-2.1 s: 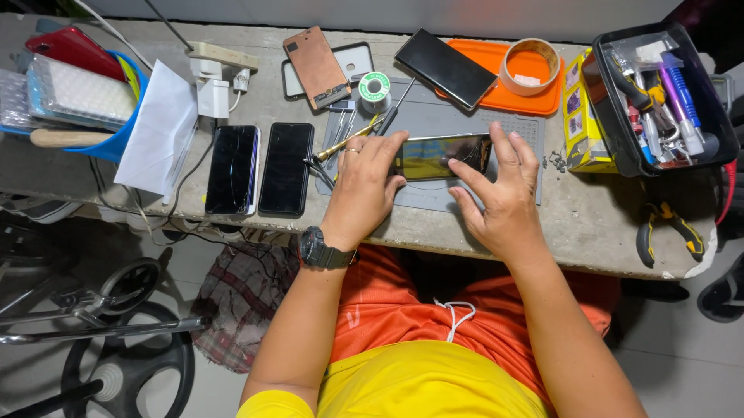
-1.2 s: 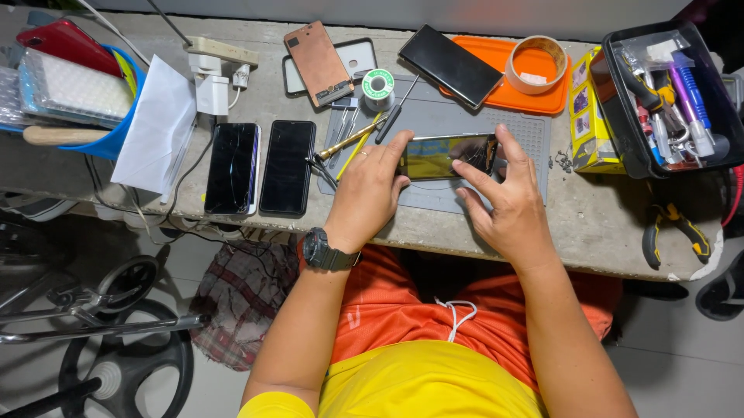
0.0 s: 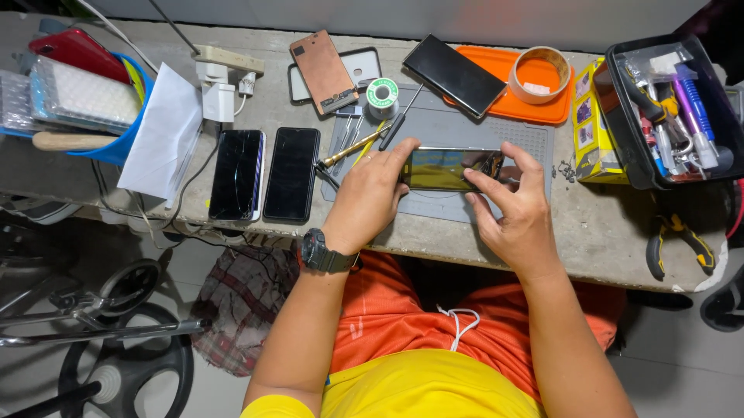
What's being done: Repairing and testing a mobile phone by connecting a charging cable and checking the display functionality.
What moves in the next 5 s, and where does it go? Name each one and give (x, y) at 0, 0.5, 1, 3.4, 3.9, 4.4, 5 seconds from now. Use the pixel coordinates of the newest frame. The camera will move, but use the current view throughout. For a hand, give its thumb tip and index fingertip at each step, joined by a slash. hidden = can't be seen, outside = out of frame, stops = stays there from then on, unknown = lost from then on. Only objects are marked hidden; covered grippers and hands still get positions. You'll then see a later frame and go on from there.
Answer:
left hand: (405, 191)/(416, 140) (405, 189)/(415, 140) (404, 191)/(414, 141) (352, 406)/(320, 400) (417, 170)/(400, 128) (411, 183)/(407, 138) (410, 186)/(406, 139)
right hand: (473, 190)/(468, 170) (462, 196)/(456, 172) (460, 200)/(456, 172) (442, 187)/(452, 148) (443, 185)/(453, 145) (447, 182)/(459, 143) (478, 194)/(475, 171)

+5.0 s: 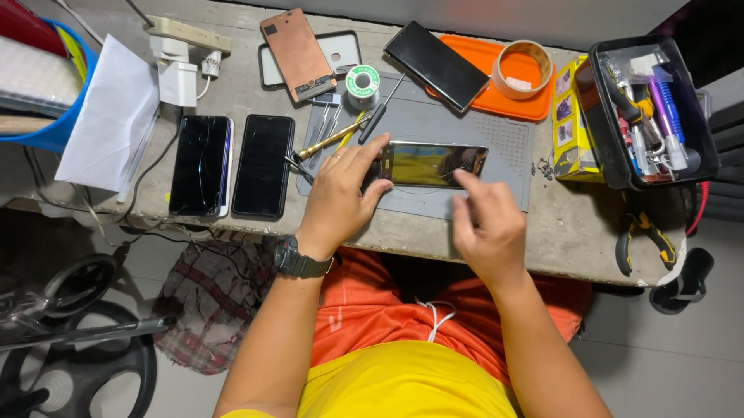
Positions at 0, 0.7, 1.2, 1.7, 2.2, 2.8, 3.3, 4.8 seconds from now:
right hand: (460, 193)/(458, 169) (442, 202)/(441, 181) (466, 181)/(491, 140) (454, 181)/(483, 136) stops

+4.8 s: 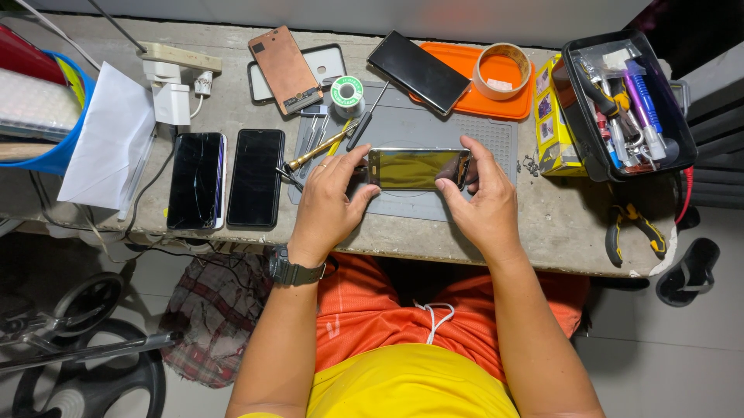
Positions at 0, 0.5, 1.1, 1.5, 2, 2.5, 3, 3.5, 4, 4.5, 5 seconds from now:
left hand: (378, 187)/(369, 146) (365, 168)/(371, 151) stops
right hand: (441, 182)/(466, 138) (441, 183)/(465, 139) (441, 184)/(465, 140) (440, 184)/(465, 139) (440, 183)/(464, 139) (440, 183)/(464, 140) (441, 182)/(464, 138) (441, 182)/(464, 139) (440, 182)/(463, 139) (441, 182)/(464, 139) (429, 196)/(447, 139)

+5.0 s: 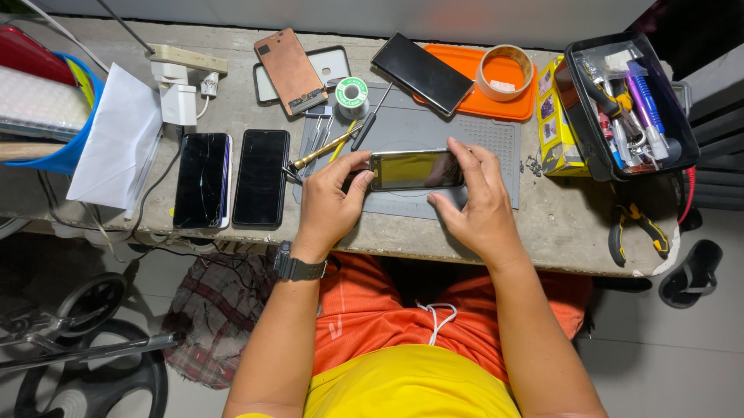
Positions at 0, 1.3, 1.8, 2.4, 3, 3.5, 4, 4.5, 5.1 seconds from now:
gold-edged smartphone with glossy screen: (416, 170) (436, 166) (435, 166) (427, 164) stops
left hand: (370, 170)/(374, 152) (384, 170)/(389, 149) (381, 169)/(387, 148) (376, 164)/(381, 145) (376, 167)/(381, 149) stops
right hand: (433, 195)/(452, 138) (455, 186)/(466, 135) (452, 186)/(463, 137) (450, 186)/(463, 138) (447, 189)/(460, 139) (409, 214)/(407, 196) (336, 265)/(336, 236) (321, 279)/(322, 253) (314, 282)/(314, 257)

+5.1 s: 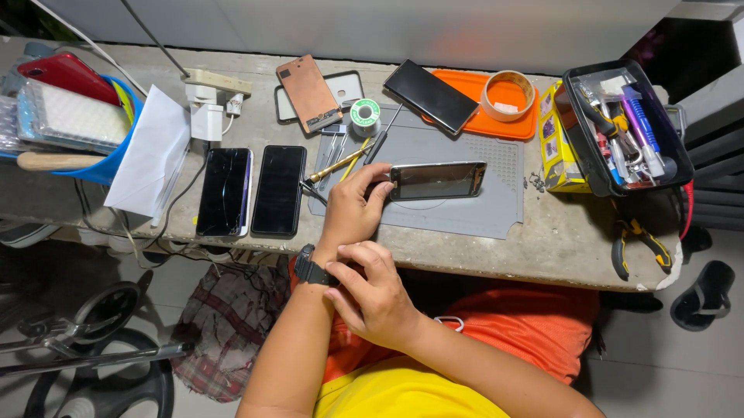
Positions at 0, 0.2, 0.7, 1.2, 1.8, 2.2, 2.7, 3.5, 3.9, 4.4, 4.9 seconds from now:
right hand: (328, 289)/(330, 265) (333, 287)/(331, 268) (336, 285)/(334, 269) (337, 286)/(336, 268) (494, 193)/(499, 175) (475, 200)/(488, 170) stops

